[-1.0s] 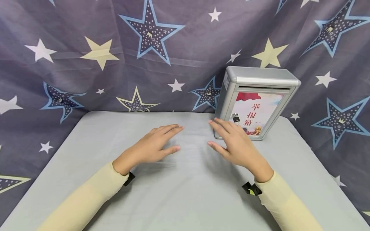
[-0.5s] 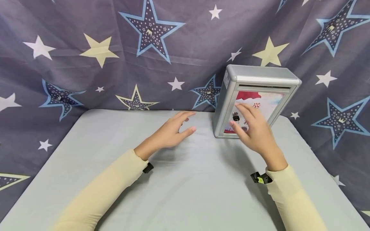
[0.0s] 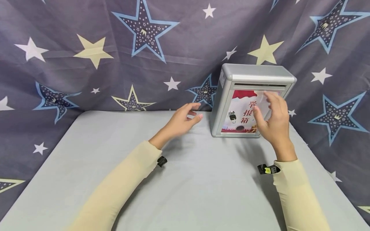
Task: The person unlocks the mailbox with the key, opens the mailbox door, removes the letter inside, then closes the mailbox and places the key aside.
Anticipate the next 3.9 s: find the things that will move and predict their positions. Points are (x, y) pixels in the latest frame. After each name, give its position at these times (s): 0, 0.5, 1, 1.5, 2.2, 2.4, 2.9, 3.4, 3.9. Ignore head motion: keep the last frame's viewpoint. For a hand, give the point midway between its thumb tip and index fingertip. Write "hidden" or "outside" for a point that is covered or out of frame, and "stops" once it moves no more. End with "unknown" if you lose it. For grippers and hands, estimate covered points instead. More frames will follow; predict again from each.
silver metal mailbox: (250, 101) (250, 101) (250, 101) (251, 102) (250, 101) (249, 101) (246, 98) (231, 98) (218, 99)
left hand: (197, 110) (209, 106) (214, 105) (215, 104) (214, 102) (214, 101) (209, 100) (193, 101) (180, 102)
right hand: (254, 99) (278, 99) (273, 104) (267, 107) (263, 107) (263, 107) (262, 103) (246, 104) (235, 107)

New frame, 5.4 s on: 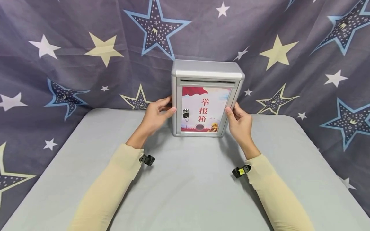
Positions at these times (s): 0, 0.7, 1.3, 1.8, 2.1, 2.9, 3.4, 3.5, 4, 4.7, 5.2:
right hand: (223, 105) (223, 104) (231, 101) (207, 112) (197, 116) (180, 116) stops

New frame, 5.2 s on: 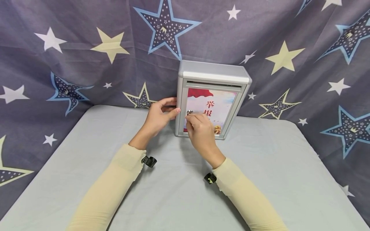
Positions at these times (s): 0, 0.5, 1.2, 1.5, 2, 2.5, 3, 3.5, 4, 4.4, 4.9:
right hand: (182, 118) (183, 118) (183, 117) (183, 116) (184, 116) (184, 116) (184, 116) (185, 118) (185, 119) (186, 121) (188, 125)

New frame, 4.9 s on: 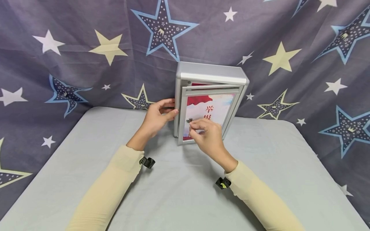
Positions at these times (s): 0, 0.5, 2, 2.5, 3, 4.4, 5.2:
black-headed key with ring: (190, 122) (193, 126) (207, 141) (215, 146) (221, 148) hidden hidden
right hand: (186, 126) (188, 130) (205, 144) (214, 150) (222, 151) (245, 151) (247, 151)

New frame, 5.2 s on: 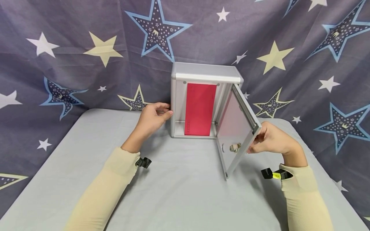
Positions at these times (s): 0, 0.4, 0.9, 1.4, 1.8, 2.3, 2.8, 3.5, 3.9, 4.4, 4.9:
left hand: (167, 109) (170, 120) (187, 124) (193, 118) (193, 109) (188, 104) (188, 106) (190, 109) (192, 112) (190, 112) (185, 112)

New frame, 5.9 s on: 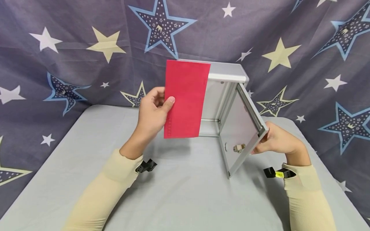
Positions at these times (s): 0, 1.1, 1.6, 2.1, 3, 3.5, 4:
red envelope: (185, 100) (142, 88) (143, 101) (144, 110) (144, 120) (145, 127) (146, 130)
left hand: (169, 95) (128, 83) (131, 94) (132, 102) (134, 112) (135, 117) (135, 124)

